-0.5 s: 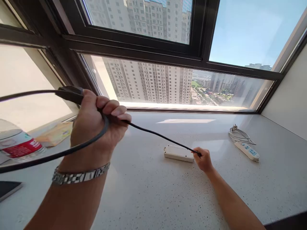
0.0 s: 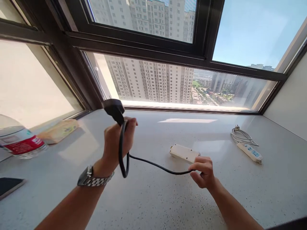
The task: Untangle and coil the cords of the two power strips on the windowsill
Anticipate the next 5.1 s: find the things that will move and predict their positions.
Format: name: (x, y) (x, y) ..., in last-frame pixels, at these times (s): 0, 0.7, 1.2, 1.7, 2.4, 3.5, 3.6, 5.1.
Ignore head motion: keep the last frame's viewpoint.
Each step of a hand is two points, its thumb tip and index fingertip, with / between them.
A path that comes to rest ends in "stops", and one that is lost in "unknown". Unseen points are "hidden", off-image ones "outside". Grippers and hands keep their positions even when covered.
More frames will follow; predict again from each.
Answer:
yellowish power strip with black cord: (185, 153) (181, 151) (179, 153) (169, 146) (161, 149) (155, 152) stops
left hand: (135, 120)/(136, 128) (201, 169)/(204, 158) (203, 171)/(204, 169) (189, 155)/(190, 156) (188, 152)/(187, 154) (192, 148)/(186, 151) (191, 146)/(185, 150) (191, 155)/(195, 149)
right hand: (192, 170)/(190, 175) (218, 146)/(212, 149) (221, 144)/(207, 145) (196, 151)/(197, 148) (191, 157)/(193, 147) (193, 153)/(194, 162) (193, 150)/(194, 160) (199, 162)/(196, 160)

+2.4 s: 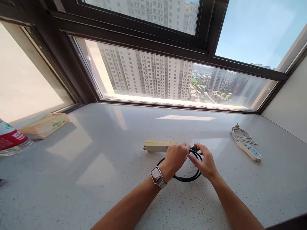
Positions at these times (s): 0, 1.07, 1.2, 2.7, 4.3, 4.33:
yellowish power strip with black cord: (160, 147) (154, 151) (153, 151) (156, 149) hidden hidden
left hand: (188, 150)/(187, 153) (192, 146)/(186, 149) (191, 145)/(184, 148) (192, 154)/(196, 148) (174, 149)/(170, 157) (173, 151)/(168, 159)
right hand: (191, 155)/(193, 145) (193, 151)/(194, 160) (194, 149)/(193, 159) (200, 161)/(196, 159) unknown

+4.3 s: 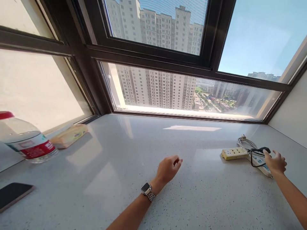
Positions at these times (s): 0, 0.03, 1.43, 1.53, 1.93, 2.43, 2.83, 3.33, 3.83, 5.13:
white power strip with blue sockets and grey cord: (261, 165) (261, 165) (261, 165) (261, 165) (261, 165) (277, 180) (256, 181) (255, 181) (254, 178) (215, 170)
yellowish power strip with black cord: hidden hidden (237, 154) (235, 154) (236, 156) (246, 150) (213, 195) (235, 206) (237, 201) (226, 192)
left hand: (180, 160)/(177, 167) (179, 162)/(175, 170) (177, 177)/(171, 185) (177, 178)/(171, 186) (176, 179)/(171, 186) (180, 176)/(175, 184) (174, 165)/(187, 164) (187, 173)/(187, 165) (211, 162)/(214, 160) (213, 150)/(209, 148)

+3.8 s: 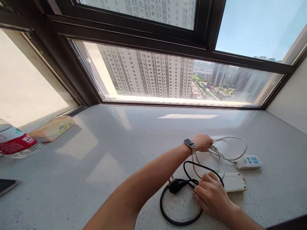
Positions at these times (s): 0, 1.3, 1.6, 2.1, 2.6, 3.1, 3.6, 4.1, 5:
white power strip with blue sockets and grey cord: (248, 162) (209, 156) (212, 158) (216, 183) (218, 155) hidden (227, 154) (235, 149) (231, 174)
yellowish power strip with black cord: (231, 183) (220, 176) (220, 177) (233, 178) (253, 162) (263, 176) (253, 169) (252, 174) (228, 195)
left hand: (207, 148)/(210, 147) (208, 137)/(204, 135) (221, 141)/(211, 129) (197, 80)/(186, 89) (15, 48)/(34, 73) (91, 51)/(95, 69) (6, 47)/outside unknown
right hand: (194, 192)/(198, 197) (215, 140)/(213, 128) (219, 138)/(207, 131) (183, 152)/(182, 152) (218, 148)/(226, 153) (175, 176)/(178, 134) (191, 156)/(202, 160) (224, 141)/(229, 145) (211, 149)/(213, 146)

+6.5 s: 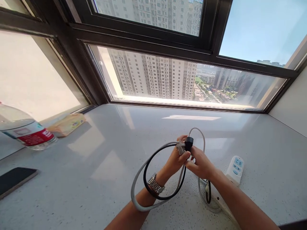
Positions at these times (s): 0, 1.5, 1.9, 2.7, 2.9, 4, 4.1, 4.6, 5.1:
white power strip with blue sockets and grey cord: (235, 171) (236, 169) (236, 169) (237, 169) (237, 168) (237, 169) (236, 169) (236, 170) (211, 163)
yellowish power strip with black cord: (222, 203) (224, 201) (224, 202) (224, 200) (223, 200) (223, 201) (222, 201) (221, 202) (173, 151)
left hand: (190, 152)/(191, 139) (174, 139)/(179, 147) (177, 140)/(181, 145) (189, 153)/(192, 154) (209, 150)/(209, 153) (186, 172)/(191, 149) (179, 154)/(182, 140) (198, 154)/(199, 152) (144, 121)/(143, 121)
right hand: (186, 160)/(182, 153) (194, 148)/(193, 145) (195, 150)/(197, 149) (198, 142)/(198, 147) (189, 161)/(190, 166) (197, 144)/(199, 148) (191, 150)/(194, 150) (186, 156)/(187, 155) (206, 161)/(206, 149)

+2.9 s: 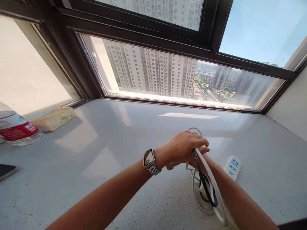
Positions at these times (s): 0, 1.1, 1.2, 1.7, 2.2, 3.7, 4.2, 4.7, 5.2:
white power strip with blue sockets and grey cord: (232, 169) (233, 170) (232, 170) (231, 171) (206, 163) (180, 119) stops
yellowish power strip with black cord: (217, 202) (217, 203) (215, 203) (215, 204) (167, 150) (151, 118) stops
left hand: (205, 150)/(204, 153) (180, 172)/(186, 148) (173, 153)/(177, 139) (193, 153)/(194, 152) (138, 118)/(137, 119) (175, 161)/(163, 168) (176, 163)/(163, 169) (173, 159)/(166, 164) (102, 134)/(72, 130)
right hand: (184, 161)/(184, 165) (192, 144)/(194, 147) (186, 150)/(190, 149) (181, 156)/(182, 155) (201, 160)/(202, 148) (182, 154)/(187, 162) (187, 149)/(192, 157) (189, 148)/(194, 156) (189, 147)/(195, 154)

